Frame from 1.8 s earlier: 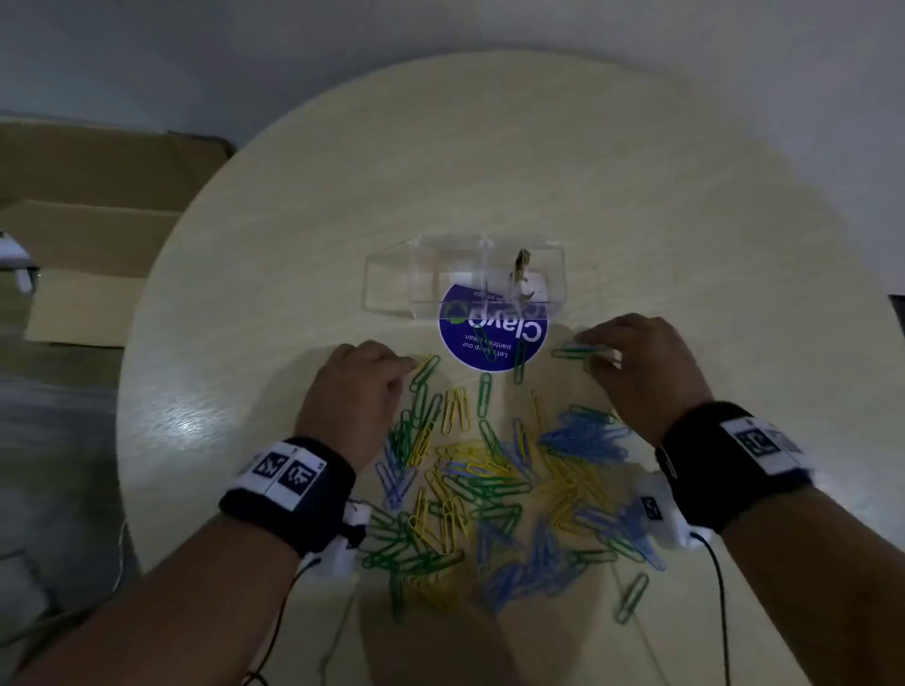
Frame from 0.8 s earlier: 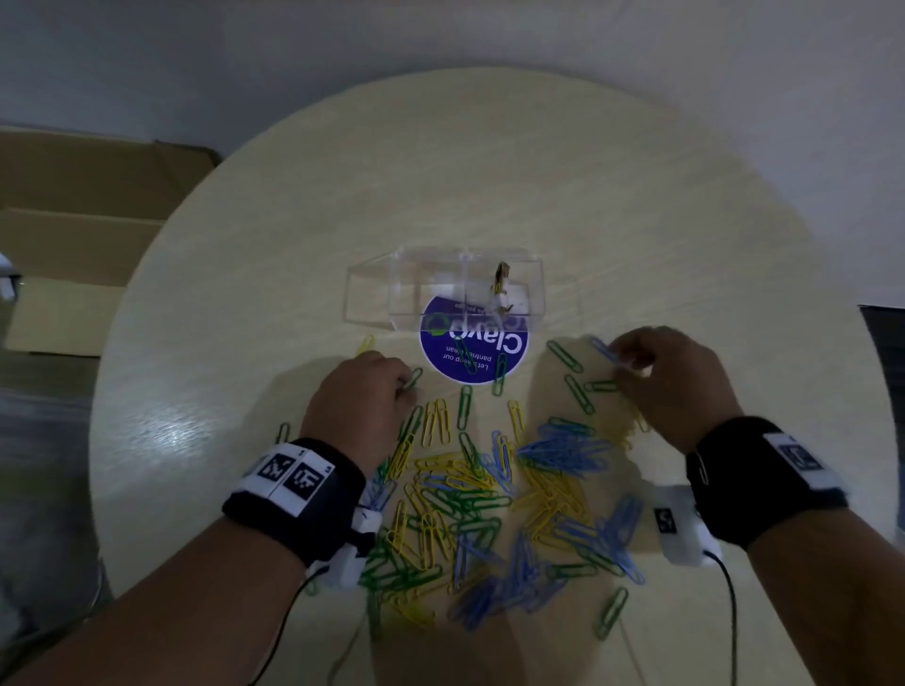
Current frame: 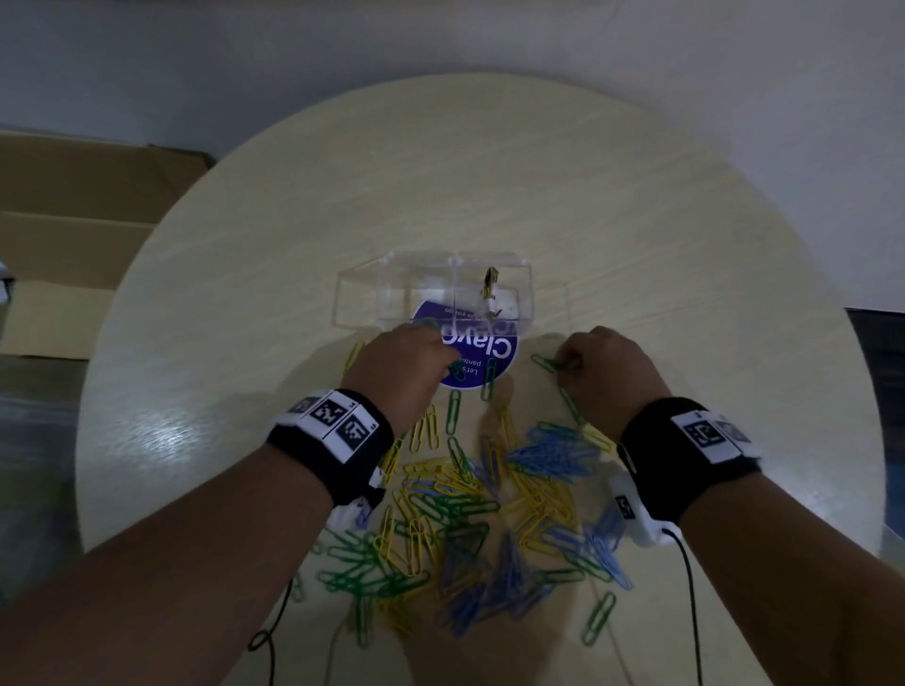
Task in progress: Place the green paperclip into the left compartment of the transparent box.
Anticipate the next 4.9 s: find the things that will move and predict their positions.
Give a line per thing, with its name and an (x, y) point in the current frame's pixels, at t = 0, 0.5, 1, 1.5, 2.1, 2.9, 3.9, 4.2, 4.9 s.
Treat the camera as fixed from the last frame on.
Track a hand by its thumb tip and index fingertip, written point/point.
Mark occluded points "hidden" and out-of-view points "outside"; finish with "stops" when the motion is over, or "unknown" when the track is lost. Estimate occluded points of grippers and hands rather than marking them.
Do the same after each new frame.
bunch of green paperclips: (454, 368) (442, 372) (451, 369) (460, 366) (425, 304) stops
bunch of green paperclips: (547, 364) (554, 395) (538, 384) (546, 381) hidden hidden hidden hidden hidden
bunch of green paperclips: hidden hidden hidden hidden hidden hidden (347, 409) (318, 418) (335, 430)
bunch of green paperclips: hidden hidden hidden hidden hidden (446, 417) (458, 410) (461, 408) (388, 424)
left hand: (443, 369)/(454, 360) (434, 376)/(435, 369) (482, 375)/(480, 369) (461, 364)/(456, 363) (379, 284)/(387, 282) (388, 447)/(393, 433) (331, 412)/(338, 410) (319, 419)/(330, 409) (347, 436)/(338, 436)
right hand: (560, 377)/(561, 361) (562, 404)/(558, 397) (532, 392)/(544, 389) (540, 393)/(551, 392) (478, 283)/(471, 278) (479, 427)/(477, 429) (473, 412)/(474, 402) (470, 417)/(466, 410) (394, 440)/(400, 417)

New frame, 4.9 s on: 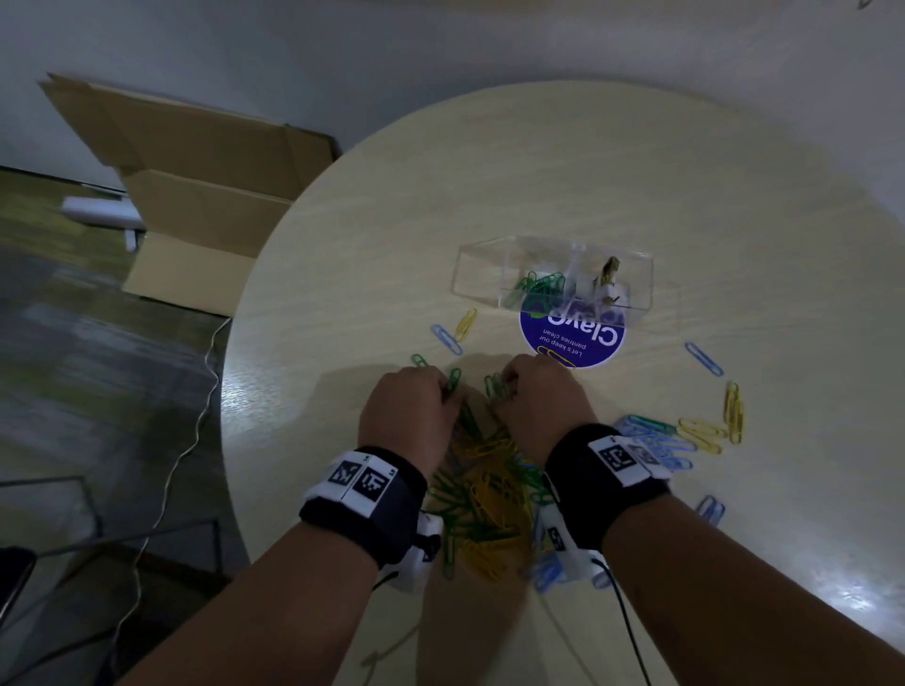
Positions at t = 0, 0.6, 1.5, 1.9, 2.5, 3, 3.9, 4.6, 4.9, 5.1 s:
bunch of green paperclips: (451, 380) (423, 354) (406, 371) (419, 376) (501, 273) (531, 282) hidden hidden hidden hidden
bunch of green paperclips: (495, 386) (515, 390) (479, 390) (477, 397) (580, 312) (545, 286) hidden hidden hidden hidden
bunch of green paperclips: hidden hidden hidden hidden hidden hidden (382, 411) (379, 408) (383, 394) (359, 388)
bunch of green paperclips: hidden hidden hidden hidden hidden hidden (500, 434) (499, 433) (496, 430) (484, 421)
left hand: (459, 388)/(448, 389) (412, 365)/(423, 345) (401, 385)/(399, 365) (402, 383)/(398, 379) (504, 282)/(499, 279) (497, 282)/(497, 273) (421, 485)/(431, 454) (361, 419)/(370, 417) (374, 396)/(378, 396) (353, 390)/(353, 390)
right hand: (499, 401)/(504, 383) (528, 400)/(521, 391) (479, 402)/(490, 387) (488, 406)/(485, 386) (562, 325)/(570, 312) (592, 270)/(585, 257) (508, 509)/(518, 452) (532, 442)/(520, 428) (518, 436)/(510, 429) (504, 429)/(496, 421)

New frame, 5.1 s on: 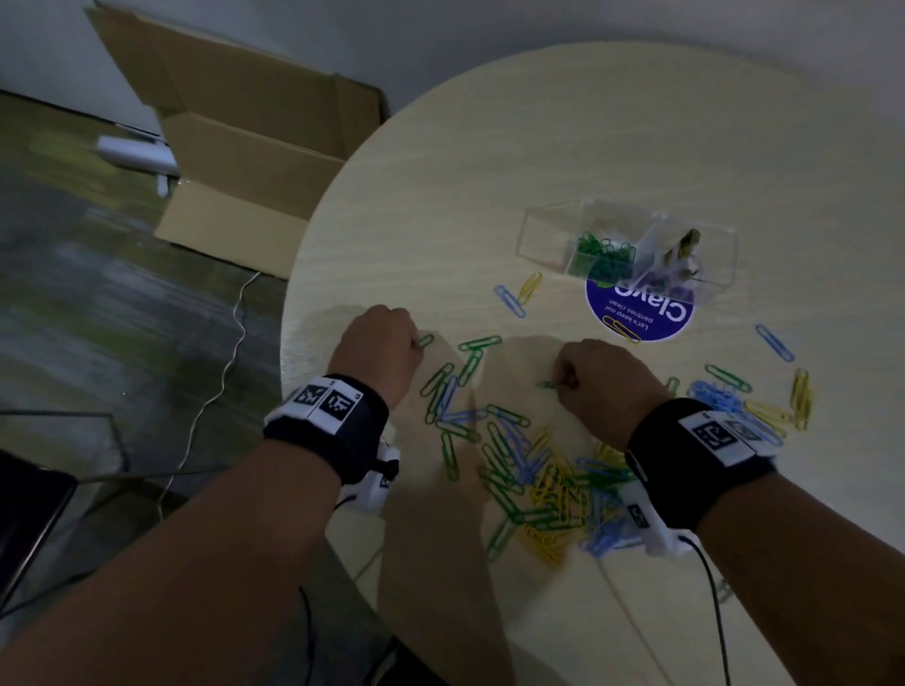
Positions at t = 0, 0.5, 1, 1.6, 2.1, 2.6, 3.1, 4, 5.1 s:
bunch of green paperclips: (423, 341) (430, 377) (421, 380) (550, 270) (614, 237) hidden hidden hidden hidden
bunch of green paperclips: (550, 383) (472, 355) (486, 368) (671, 285) (637, 243) hidden hidden hidden hidden
bunch of green paperclips: hidden hidden hidden hidden hidden hidden (457, 416) (429, 417) (500, 453)
bunch of green paperclips: hidden hidden hidden hidden hidden hidden hidden (554, 351) (538, 512)
left hand: (415, 343)/(413, 344) (415, 387)/(424, 378) (393, 400)/(393, 399) (536, 296)/(533, 293) (584, 235)/(587, 235) (482, 531)/(491, 460) (435, 428)/(458, 410) (413, 425)/(412, 421) (483, 452)/(501, 439)
right hand: (566, 395)/(559, 385) (489, 363)/(480, 356) (497, 372)/(497, 363) (665, 303)/(666, 289) (692, 267)/(677, 261) (569, 529)/(577, 456) (534, 463)/(530, 426) (573, 354)/(566, 341) (557, 513)/(557, 514)

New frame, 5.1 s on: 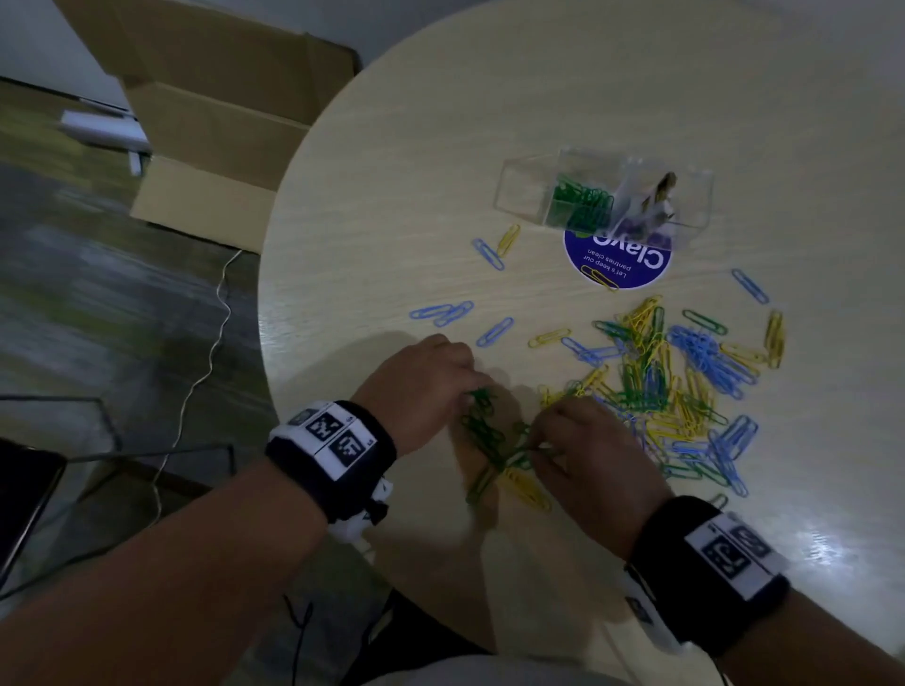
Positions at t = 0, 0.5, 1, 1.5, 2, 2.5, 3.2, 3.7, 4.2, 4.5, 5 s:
bunch of green paperclips: (481, 400) (445, 372) (470, 301) (587, 143) (593, 178) hidden hidden hidden hidden hidden hidden
bunch of green paperclips: (518, 453) (476, 419) (485, 426) (683, 115) (608, 185) hidden hidden hidden hidden hidden hidden
left hand: (464, 401)/(482, 388) (425, 385)/(435, 370) (465, 318)/(466, 306) (583, 162)/(574, 147) (538, 230)/(554, 225) (506, 463)/(525, 433) (544, 417)/(562, 395) (529, 404)/(571, 393) (472, 447)/(471, 426) (476, 449)/(481, 417) (472, 440)/(474, 416)
right hand: (536, 453)/(536, 455) (499, 442)/(487, 417) (496, 441)/(495, 435) (671, 142)/(680, 128) (669, 189)/(666, 170) (574, 533)/(584, 446) (599, 477)/(607, 411) (655, 442)/(664, 403) (624, 413)/(626, 417) (629, 396)/(627, 391) (630, 383)/(621, 370)

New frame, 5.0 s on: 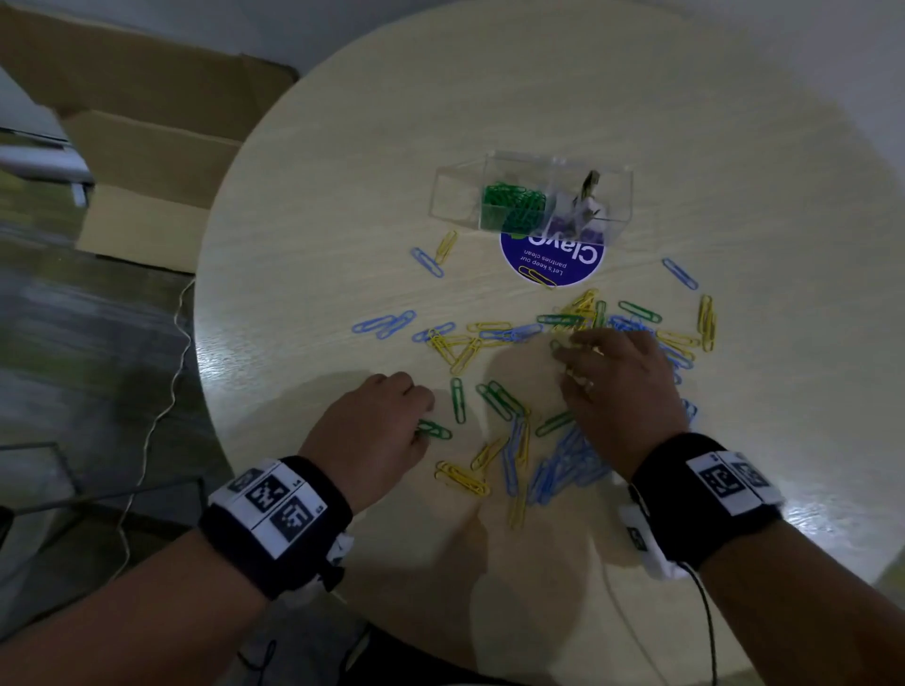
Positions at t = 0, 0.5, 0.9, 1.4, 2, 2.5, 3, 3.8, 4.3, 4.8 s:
bunch of green paperclips: (433, 430) (443, 405) (444, 410) (431, 408) (490, 185) (518, 189) hidden hidden hidden hidden
bunch of green paperclips: (499, 400) (499, 400) (495, 395) (501, 403) (571, 201) (534, 192) hidden hidden hidden hidden
bunch of green paperclips: hidden hidden hidden hidden hidden hidden (563, 314) (563, 314) (549, 323) (529, 307)
left hand: (419, 450)/(420, 426) (428, 418)/(445, 402) (427, 416)/(427, 411) (416, 426)/(423, 410) (488, 202)/(487, 189) (487, 184)/(502, 172) (523, 397)/(547, 384) (502, 360)/(525, 340) (527, 359)/(542, 347) (516, 345)/(527, 332)
right hand: (568, 379)/(562, 366) (593, 394)/(580, 385) (493, 411)/(509, 395) (521, 422)/(515, 409) (576, 217)/(578, 217) (607, 228)/(596, 217) (567, 484)/(564, 427) (611, 412)/(611, 355) (659, 351)/(654, 321) (628, 374)/(628, 352)

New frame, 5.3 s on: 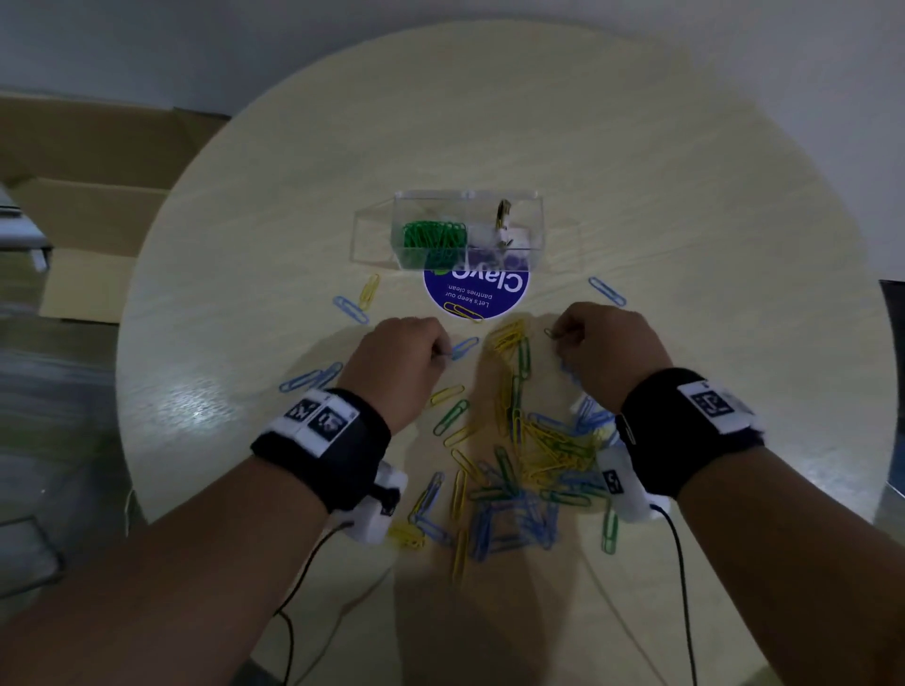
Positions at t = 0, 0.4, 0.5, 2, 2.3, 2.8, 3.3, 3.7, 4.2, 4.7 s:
bunch of green paperclips: (438, 356) (452, 417) (449, 423) (461, 450) (426, 423) (408, 211) (415, 228) hidden hidden hidden
bunch of green paperclips: (553, 334) (524, 348) (529, 353) (504, 392) (514, 401) (531, 336) (441, 223) hidden hidden hidden
left hand: (443, 363)/(445, 362) (437, 430)/(443, 422) (432, 427)/(439, 422) (434, 468)/(476, 458) (415, 439)/(447, 391) (409, 222)/(408, 201) (365, 281)/(373, 257) (446, 546)/(482, 511) (399, 473)/(419, 458) (386, 515)/(374, 472)
right hand: (564, 346)/(557, 342) (528, 358)/(535, 349) (533, 363)/(542, 350) (517, 408)/(507, 395) (527, 403)/(521, 393) (536, 350)/(531, 342) (447, 203)/(458, 206) (561, 513)/(553, 476) (527, 489)/(532, 456) (529, 534)/(521, 499)

